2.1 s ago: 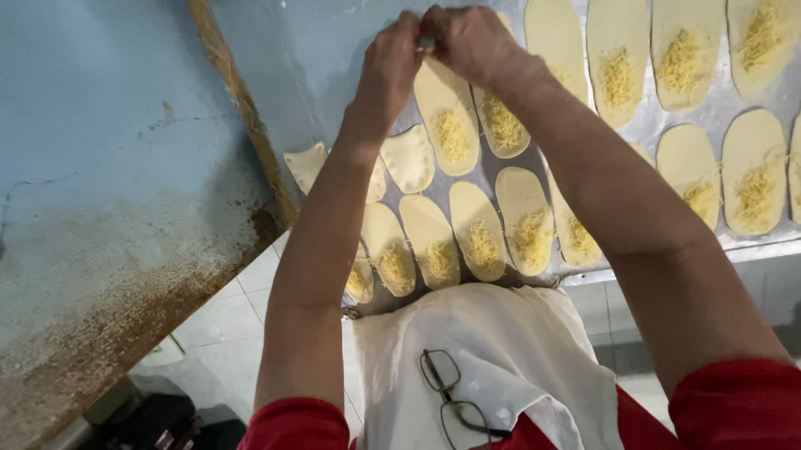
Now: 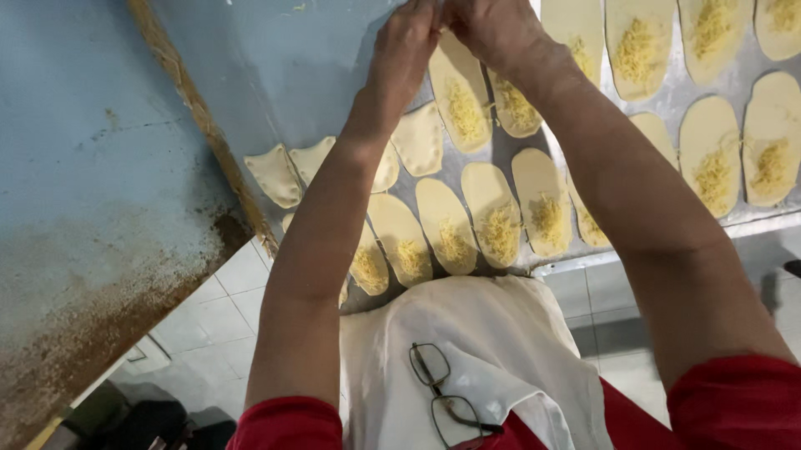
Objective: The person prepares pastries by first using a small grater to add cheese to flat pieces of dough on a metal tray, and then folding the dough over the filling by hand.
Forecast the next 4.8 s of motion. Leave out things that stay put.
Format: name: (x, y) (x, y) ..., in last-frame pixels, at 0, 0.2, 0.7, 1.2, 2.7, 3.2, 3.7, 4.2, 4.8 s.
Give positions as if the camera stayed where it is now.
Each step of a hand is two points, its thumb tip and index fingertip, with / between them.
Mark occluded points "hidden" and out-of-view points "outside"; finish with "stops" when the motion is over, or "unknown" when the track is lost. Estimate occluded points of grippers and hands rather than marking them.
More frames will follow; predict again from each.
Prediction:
cheese-filled dough piece: (459, 94) (465, 113) (467, 122) (466, 122) (446, 174) hidden hidden hidden hidden
cheese-filled dough piece: (289, 225) (289, 225) (289, 225) (289, 225) (316, 287) (322, 288) stops
left hand: (441, 31)/(435, 1) (442, 97)/(449, 83) (437, 156)/(454, 129) (433, 143)/(442, 112) (319, 251)/(321, 251) (332, 297)/(332, 284) (318, 283)/(319, 269) (313, 278)/(312, 268) (315, 276)/(311, 268)
right hand: (446, 19)/(443, 9) (469, 82)/(476, 89) (492, 150)/(493, 132) (490, 109)/(489, 100) (337, 255)/(341, 256) (363, 288)/(352, 279) (352, 278)/(345, 266) (352, 269)/(346, 259) (354, 272)/(354, 268)

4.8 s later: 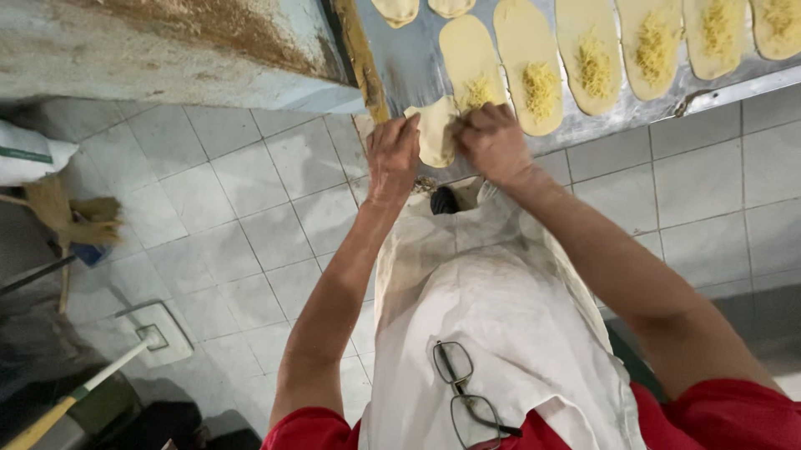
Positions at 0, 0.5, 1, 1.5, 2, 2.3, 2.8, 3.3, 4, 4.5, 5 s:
left hand: (415, 133)/(415, 116) (417, 146)/(421, 124) (373, 165)/(369, 149) (380, 138)/(377, 126) (371, 151)/(367, 142) (377, 150)/(375, 139) (504, 182)/(503, 166) (468, 200)/(465, 208) (389, 260)/(388, 266) (413, 155)/(415, 142) (393, 152)/(390, 140)
right hand: (458, 135)/(459, 129) (460, 146)/(460, 134) (462, 133)/(456, 120) (464, 129)/(474, 122) (476, 111)/(480, 112) (499, 115)/(502, 111) (514, 164)/(511, 176) (518, 188)/(510, 179) (481, 132)/(467, 119) (477, 140)/(468, 120) (461, 119)/(469, 113)

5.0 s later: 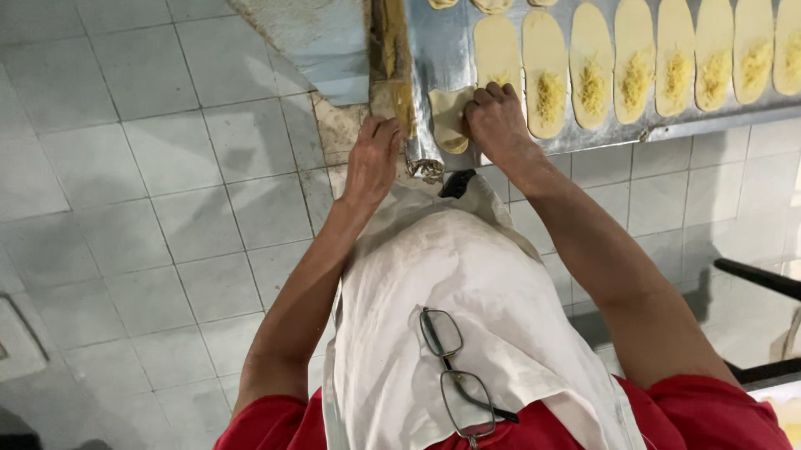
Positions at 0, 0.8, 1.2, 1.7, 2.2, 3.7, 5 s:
cheese-filled dough piece: (497, 60) (497, 60) (497, 60) (497, 60) (497, 60) (497, 60) (498, 111)
left hand: (398, 135)/(397, 122) (421, 136)/(421, 126) (424, 148)/(424, 141) (447, 152)/(449, 147) (439, 171)/(448, 154) (421, 103)/(427, 80) (465, 175)/(483, 141)
right hand: (462, 117)/(470, 112) (536, 154)/(540, 174) (530, 197)/(531, 201) (485, 157)/(482, 145) (465, 162)/(459, 148) (528, 79)/(525, 78) (508, 152)/(505, 137)

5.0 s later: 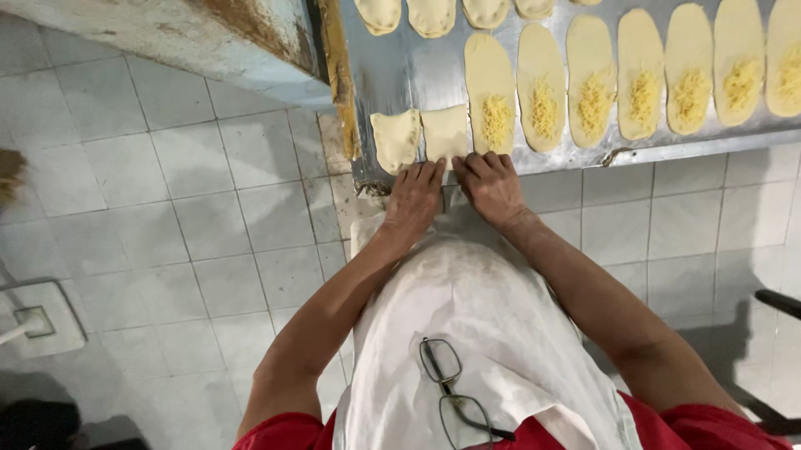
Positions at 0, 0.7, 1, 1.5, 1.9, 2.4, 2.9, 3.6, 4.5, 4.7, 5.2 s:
cheese-filled dough piece: (446, 134) (447, 135) (448, 135) (505, 101) (461, 138) stops
cheese-filled dough piece: (491, 96) (491, 96) (491, 96) (491, 96) (491, 125) (492, 129) (493, 130) (493, 146) (497, 139) (499, 140) (514, 135)
cheese-filled dough piece: (542, 87) (542, 87) (542, 87) (542, 87) (542, 87) (542, 87) (542, 87) (542, 87) (542, 87) (542, 87) (507, 119)
left hand: (423, 195)/(438, 162) (415, 158)/(426, 128) (410, 148)/(419, 121) (464, 64)/(461, 52) (475, 138)/(481, 127) (464, 180)/(478, 148) (479, 177)/(485, 152) (472, 215)/(483, 188) (460, 172)/(470, 142) (458, 154)/(466, 126) (485, 87)/(482, 65)
right hand: (461, 174)/(457, 159) (471, 145)/(466, 134) (464, 128)/(462, 118) (475, 61)/(478, 50) (506, 135)/(507, 127) (509, 166)/(509, 150) (510, 166)/(509, 150) (521, 194)/(516, 180) (515, 151)/(513, 137) (512, 139)/(509, 135) (531, 76)/(537, 64)

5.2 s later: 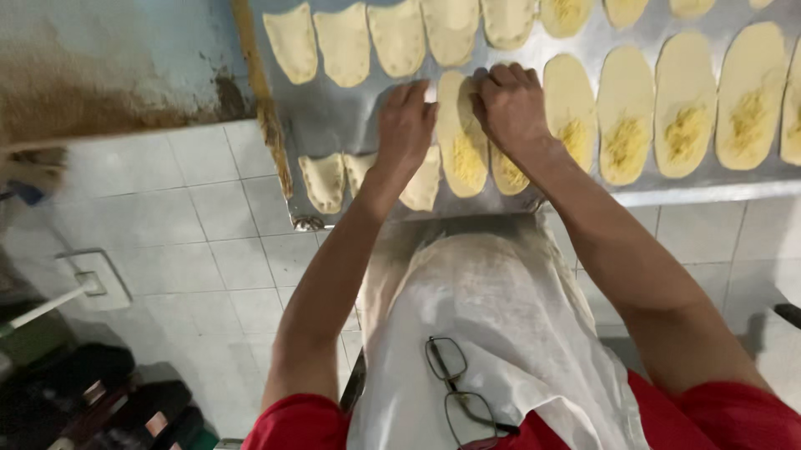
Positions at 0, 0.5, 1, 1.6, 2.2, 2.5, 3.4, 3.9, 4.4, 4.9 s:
cheese-filled dough piece: (462, 134) (460, 146) (475, 144) (472, 150) (473, 152) (474, 156) (473, 164) (474, 165) (484, 161) (484, 161)
cheese-filled dough piece: (509, 165) (509, 165) (509, 165) (509, 165) (509, 165) (509, 165) (509, 165) (509, 165) (544, 115) (546, 129)
left hand: (432, 106)/(427, 85) (450, 92)/(444, 84) (461, 194)/(470, 171) (454, 191)/(463, 167) (465, 193)/(473, 179) (453, 208)/(471, 180) (451, 187)/(458, 164) (444, 171)/(453, 145) (501, 97)/(499, 69) (499, 84)/(502, 79)
right hand: (475, 98)/(481, 85) (459, 95)/(460, 71) (487, 188)/(482, 174) (496, 186)/(493, 171) (485, 193)/(486, 181) (492, 197)/(482, 183) (499, 182)/(495, 166) (506, 159)/(501, 151) (531, 83)/(536, 64) (522, 82)/(526, 76)

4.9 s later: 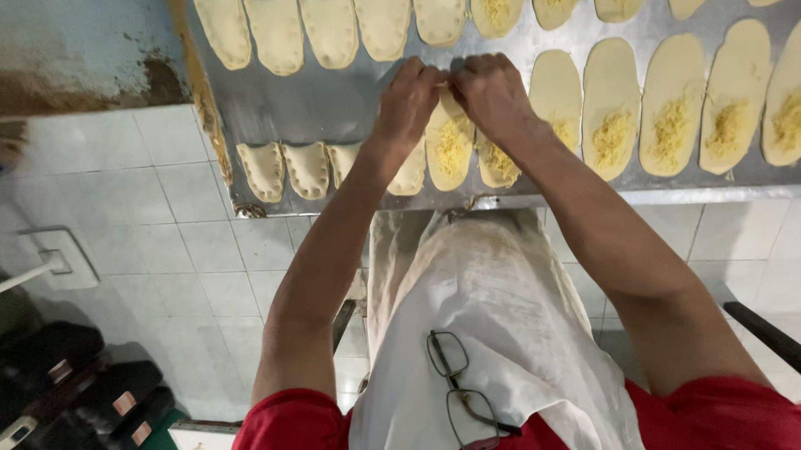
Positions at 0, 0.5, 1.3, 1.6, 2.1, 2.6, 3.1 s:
cheese-filled dough piece: (449, 140) (452, 156) (452, 162) stops
cheese-filled dough piece: (498, 160) (498, 160) (498, 160) (498, 160) (514, 125) (523, 153) (510, 181)
left hand: (435, 86)/(437, 81) (440, 197)/(449, 173) (424, 178)/(435, 148) (424, 159)/(434, 133) (479, 83)/(479, 59) (485, 142)/(496, 136) (481, 200)/(494, 170)
right hand: (453, 86)/(457, 81) (464, 193)/(458, 176) (473, 167)/(472, 152) (484, 158)/(476, 140) (504, 78)/(507, 54) (519, 146)/(525, 138) (520, 193)/(512, 174)

